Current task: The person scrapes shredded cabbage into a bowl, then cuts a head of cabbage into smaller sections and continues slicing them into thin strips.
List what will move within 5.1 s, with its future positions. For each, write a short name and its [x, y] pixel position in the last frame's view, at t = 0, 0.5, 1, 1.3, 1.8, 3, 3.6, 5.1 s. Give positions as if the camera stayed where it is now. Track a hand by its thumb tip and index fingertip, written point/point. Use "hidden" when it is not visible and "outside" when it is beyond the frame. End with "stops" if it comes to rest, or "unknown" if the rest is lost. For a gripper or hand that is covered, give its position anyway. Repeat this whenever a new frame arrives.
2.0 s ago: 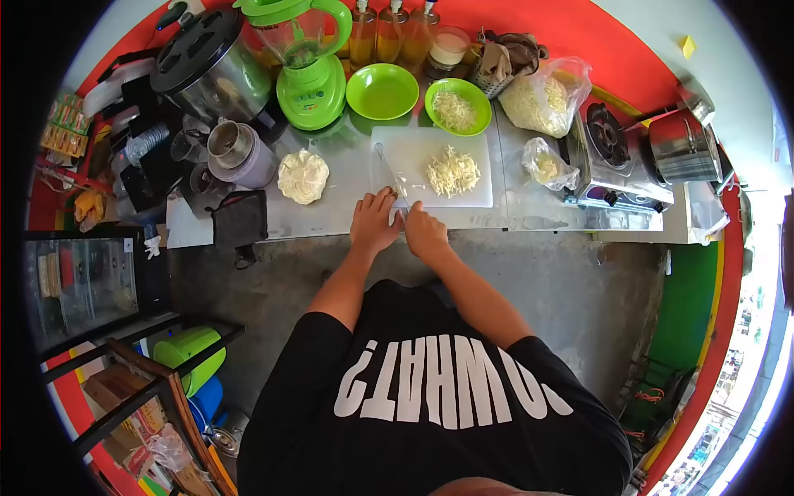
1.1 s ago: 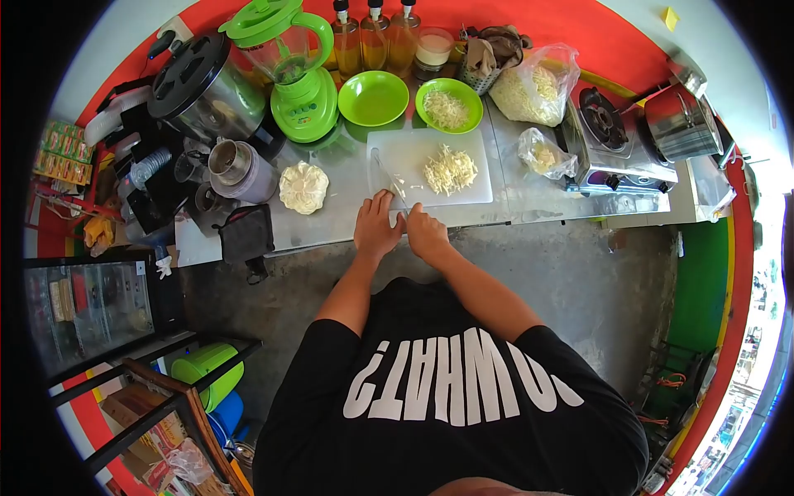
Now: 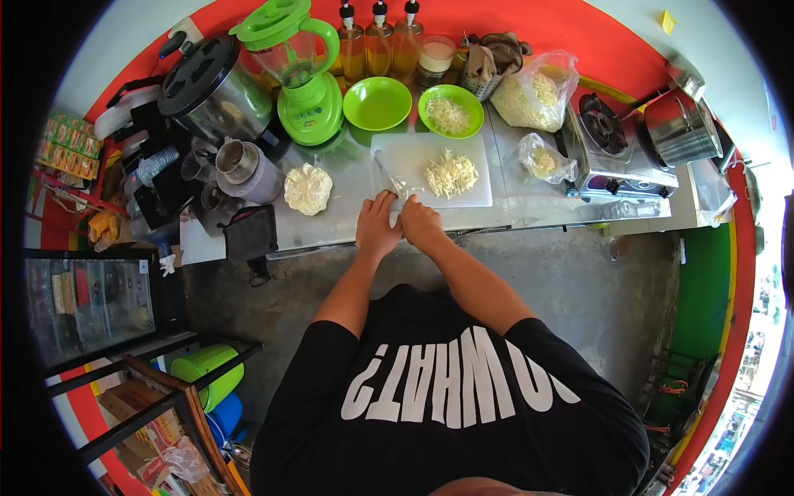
kitchen knife: [393, 185] [394, 183] [395, 184] [393, 184] [391, 181] [433, 187] [481, 181] [475, 169]
left hand: [401, 216]/[395, 196] [400, 216]/[396, 196] [399, 219]/[398, 198] [397, 217]/[398, 199] [394, 216]/[394, 198] [394, 214]/[389, 213] [380, 195]/[373, 188] [387, 194]/[371, 184]
right hand: [407, 226]/[415, 210] [408, 221]/[418, 211] [414, 223]/[419, 211] [417, 226]/[419, 215] [415, 222]/[416, 208] [445, 221]/[454, 214] [495, 208]/[498, 205] [497, 190]/[495, 179]

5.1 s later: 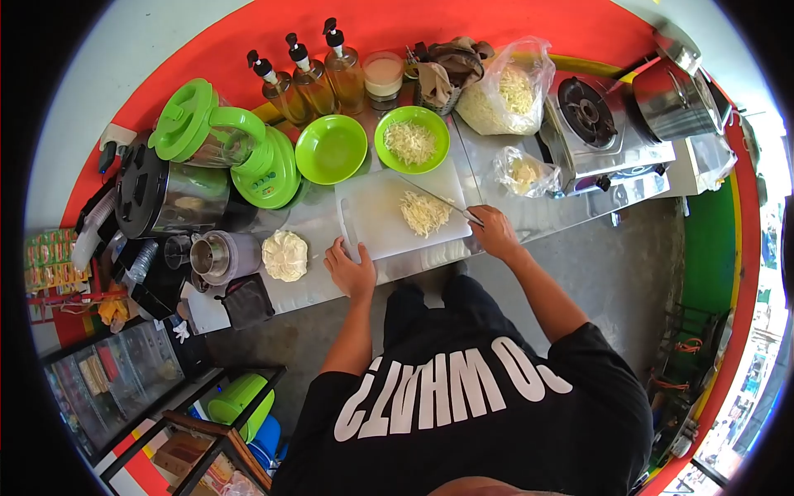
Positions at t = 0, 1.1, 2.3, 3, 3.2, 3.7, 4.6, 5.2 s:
kitchen knife: [447, 203] [443, 223] [441, 189] [452, 164] [451, 162] [425, 178] [433, 174] [436, 180]
white cutting board: [403, 208] [404, 252] [385, 209] [390, 198] [388, 198] [392, 198] [393, 205] [390, 209]
pile of shredded cabbage: [424, 212] [429, 241] [398, 170] [410, 143] stops
left hand: [361, 247]/[343, 240] [373, 293]/[382, 286] [412, 255]/[387, 237] [422, 236]/[398, 221] [420, 237]/[398, 221] [423, 233]/[404, 219] [427, 236]/[416, 227] [418, 247]/[403, 235]
right hand: [473, 223]/[470, 210] [479, 224]/[468, 217] [486, 190]/[478, 191] [488, 171]/[484, 174] [490, 172]/[485, 173] [467, 186]/[465, 190] [462, 190]/[452, 191] [481, 180]/[468, 178]

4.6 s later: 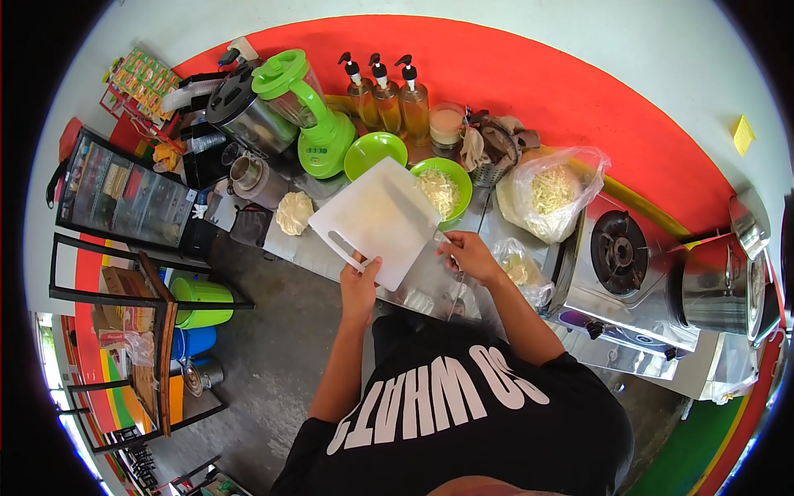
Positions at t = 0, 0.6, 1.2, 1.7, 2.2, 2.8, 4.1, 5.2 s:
kitchen knife: [426, 221] [429, 231] [393, 245] [439, 220] [405, 233] [399, 233] [328, 247] [343, 252]
white cutting board: [376, 222] [374, 225] [363, 232] [364, 234] [365, 231] [366, 222] [341, 254] [389, 256]
left hand: [378, 258]/[377, 248] [368, 264]/[367, 249] [352, 275]/[349, 259] [353, 271]/[352, 256] [352, 269]/[352, 254] [348, 259]/[351, 247] [287, 256]/[302, 249] [307, 224]/[302, 201]
right hand: [440, 248]/[434, 244] [465, 252]/[459, 245] [443, 263]/[434, 251] [467, 238]/[469, 234] [451, 250]/[446, 245] [464, 258]/[460, 250] [415, 303]/[413, 296] [419, 293]/[427, 281]

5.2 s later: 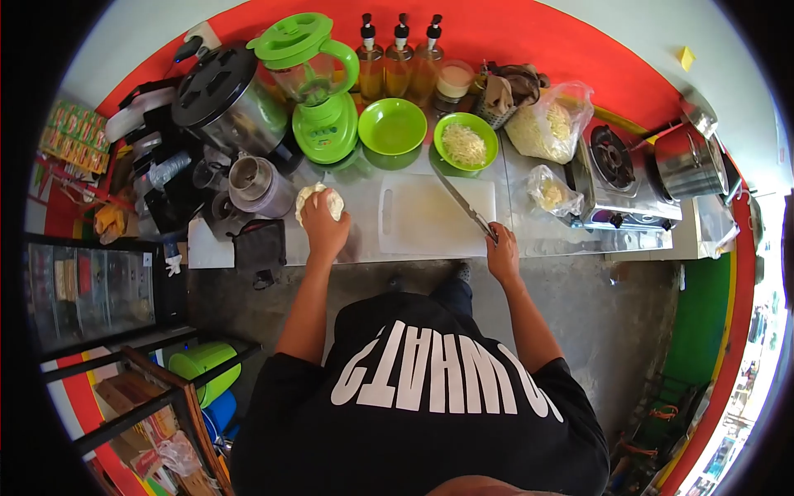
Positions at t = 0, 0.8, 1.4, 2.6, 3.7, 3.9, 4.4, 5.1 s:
kitchen knife: [466, 206] [483, 203] stops
head of cabbage: [319, 203] [385, 204] [432, 211] [430, 213] [401, 214] stops
left hand: [347, 212]/[333, 188] [377, 199]/[390, 195] [419, 211]/[420, 189] [432, 190]/[431, 185] [397, 237]/[389, 202] [396, 239]/[384, 207] [406, 221]/[393, 197] [403, 220]/[398, 201]
right hand: [489, 237]/[492, 224] [450, 232]/[453, 207] [448, 228]/[460, 205] [445, 221]/[445, 194] [418, 232]/[422, 199] [412, 235]/[421, 201] [415, 226]/[424, 211] [416, 227]/[425, 213]

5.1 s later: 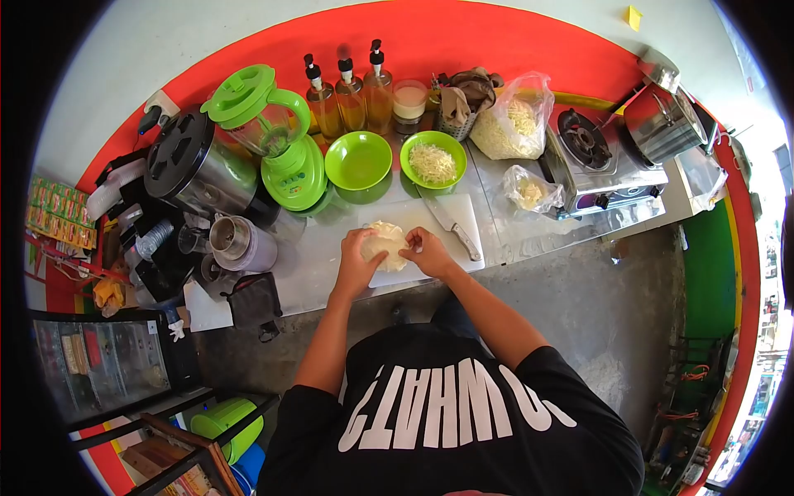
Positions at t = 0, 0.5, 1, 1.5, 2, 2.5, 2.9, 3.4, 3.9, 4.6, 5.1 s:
head of cabbage: [387, 246] [380, 247] [379, 250] [381, 247] [383, 240] [383, 243] [382, 239] [382, 239] [386, 236] [378, 241] [364, 249]
left hand: [384, 252]/[375, 234] [382, 272]/[363, 244] [380, 278]/[366, 251] [380, 275]/[372, 251] [378, 267]/[368, 240] [382, 269]/[368, 240] [382, 259]/[376, 242] [378, 258]/[372, 243] [388, 247]/[377, 224] [383, 259]/[371, 228] [366, 248]/[358, 240]
right hand: [400, 256]/[407, 240] [399, 265]/[399, 237] [396, 274]/[390, 243] [398, 272]/[394, 245] [396, 264]/[405, 234] [394, 264]/[403, 231] [393, 252]/[406, 224] [387, 251]/[400, 221] [393, 249]/[400, 216] [379, 263]/[385, 213] [372, 279]/[374, 221]

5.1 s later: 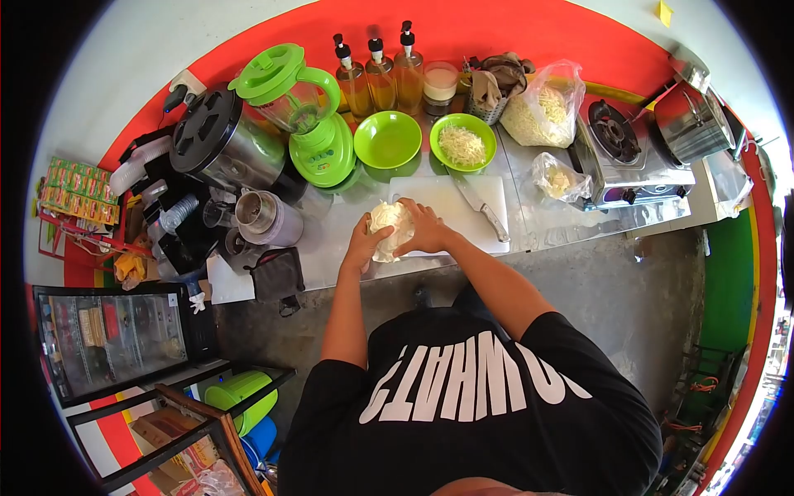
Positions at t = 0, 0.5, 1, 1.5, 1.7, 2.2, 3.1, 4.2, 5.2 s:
head of cabbage: [391, 227] [395, 221] [397, 220] [395, 223] [394, 224] [390, 220] [380, 222] [327, 221] [327, 221]
bunch of cabbage leaves: hidden hidden hidden hidden hidden hidden [322, 266] [319, 279] [429, 213]
left hand: [393, 227]/[385, 218] [400, 226]/[385, 222] [402, 227]/[380, 223] [393, 224]/[381, 215] [393, 225]/[380, 216] [388, 224]/[368, 213] [328, 265]/[320, 252] [325, 285]/[318, 275] [416, 198]/[411, 181]
right hand: [397, 257]/[402, 200] [399, 253]/[407, 200] [398, 253]/[409, 203] [397, 234]/[408, 209] [397, 227]/[406, 218] [394, 221]/[413, 216] [375, 216]/[400, 215] [356, 260]/[336, 238] [497, 237]/[504, 215]

